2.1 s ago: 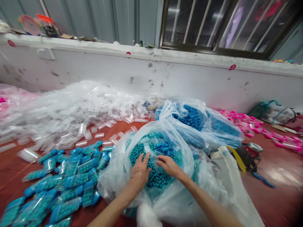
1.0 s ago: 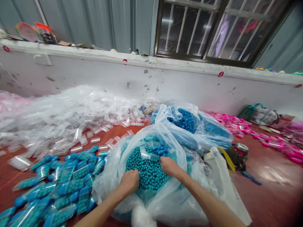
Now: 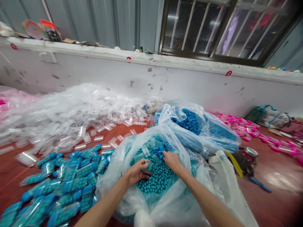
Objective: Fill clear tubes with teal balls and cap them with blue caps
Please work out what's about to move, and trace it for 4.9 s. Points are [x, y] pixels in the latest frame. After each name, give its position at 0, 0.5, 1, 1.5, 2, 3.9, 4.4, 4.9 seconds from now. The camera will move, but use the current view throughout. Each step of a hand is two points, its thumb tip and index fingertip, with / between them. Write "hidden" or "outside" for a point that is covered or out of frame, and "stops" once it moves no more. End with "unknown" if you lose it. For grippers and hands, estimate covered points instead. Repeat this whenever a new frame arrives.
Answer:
clear plastic tube: [147, 167] [143, 172] [151, 170] [149, 175] hidden hidden hidden [145, 171]
blue tube cap: hidden hidden [161, 158] [151, 167] hidden hidden hidden [146, 164]
left hand: [151, 164]/[150, 163] [150, 172]/[147, 173] [155, 165]/[154, 166] [152, 169]/[152, 165] unknown
right hand: [166, 156]/[164, 156] [162, 169]/[159, 169] [163, 162]/[160, 157] [155, 168]/[152, 171] [163, 172]/[160, 172] unknown

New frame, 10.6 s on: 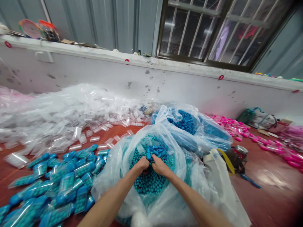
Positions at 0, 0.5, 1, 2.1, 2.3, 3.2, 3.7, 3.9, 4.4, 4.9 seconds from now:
clear plastic tube: [147, 165] [149, 169] [147, 170] [140, 177] [140, 176] [147, 180] [146, 182] [142, 180] [144, 178] [141, 180]
blue tube cap: hidden hidden hidden [149, 156] [150, 158] [151, 173] [148, 175] [146, 172] [147, 171] [145, 174]
left hand: [154, 160]/[153, 162] [153, 167]/[153, 165] [152, 164]/[152, 164] [144, 170]/[143, 172] [144, 170]/[144, 173] [150, 177]/[150, 170] [149, 176]/[150, 170] [146, 173]/[146, 168] [148, 174]/[147, 167] [149, 177]/[148, 165]
right hand: [154, 164]/[149, 160] [154, 160]/[150, 160] [151, 162]/[146, 160] [147, 159]/[147, 159] [153, 163]/[152, 162] [152, 170]/[157, 183] [151, 171]/[155, 181] [152, 169]/[154, 170] [144, 191]/[145, 164] [145, 193]/[146, 162]

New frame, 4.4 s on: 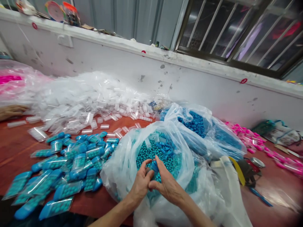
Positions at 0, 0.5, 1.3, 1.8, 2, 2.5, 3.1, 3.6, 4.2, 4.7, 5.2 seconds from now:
clear plastic tube: [152, 172] [151, 173] [146, 172] hidden hidden hidden hidden hidden hidden hidden hidden
blue tube cap: [154, 166] [153, 168] [147, 165] hidden hidden hidden hidden hidden hidden hidden hidden
clear plastic tube: hidden hidden hidden hidden hidden [146, 167] [148, 157] [154, 173] [146, 156] [150, 157] [152, 170]
left hand: [156, 169]/[154, 162] [158, 171]/[156, 160] [149, 168]/[149, 161] [115, 148]/[113, 138] [139, 165]/[145, 156] [148, 167]/[149, 166] [148, 160]/[151, 156] [154, 163]/[154, 164] [147, 155]/[147, 152] [154, 156]/[153, 156] [158, 168]/[155, 172]
right hand: [150, 184]/[153, 159] [151, 186]/[155, 156] [144, 184]/[149, 156] [149, 173]/[148, 169] [150, 172]/[148, 170] [159, 165]/[157, 160] [164, 157]/[160, 154] [157, 175]/[160, 180] [154, 156]/[154, 157] [157, 158]/[155, 158] [157, 176]/[156, 170]

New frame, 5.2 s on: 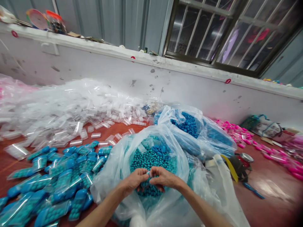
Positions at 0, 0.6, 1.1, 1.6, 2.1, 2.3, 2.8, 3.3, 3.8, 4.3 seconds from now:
blue tube cap: hidden [158, 150] [146, 171] [147, 171] [148, 172] [149, 172] [150, 173] [148, 172] stops
left hand: [152, 175]/[150, 179] [145, 170]/[145, 170] [145, 173]/[145, 172] [148, 172]/[148, 167] [149, 174]/[149, 166] [150, 177]/[150, 167] [151, 180]/[150, 167] [150, 175]/[149, 170] [150, 175]/[149, 166] [150, 178]/[151, 173]
right hand: [152, 183]/[151, 177] [154, 155]/[155, 154] [150, 175]/[145, 172] [152, 172]/[146, 171] [153, 174]/[148, 173] [153, 174]/[149, 173] [154, 177]/[150, 177] [154, 178]/[150, 173] [145, 197]/[147, 166] [144, 193]/[146, 170]

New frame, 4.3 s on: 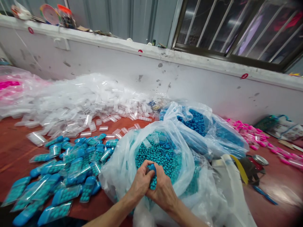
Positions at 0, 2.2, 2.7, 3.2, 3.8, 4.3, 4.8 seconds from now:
clear plastic tube: [147, 143] hidden hidden [149, 150] [151, 160] [147, 162] [147, 170]
left hand: [154, 172]/[155, 167] [138, 154]/[140, 151] [149, 150]/[147, 147] [153, 145]/[151, 144] [155, 157]/[152, 154] [149, 159]/[149, 155] [150, 166]/[149, 161]
right hand: [148, 186]/[150, 164] [160, 168]/[159, 163] [161, 167]/[159, 165] [154, 161]/[152, 154] [156, 161]/[158, 147] [151, 148]/[153, 147] [167, 151]/[168, 150]

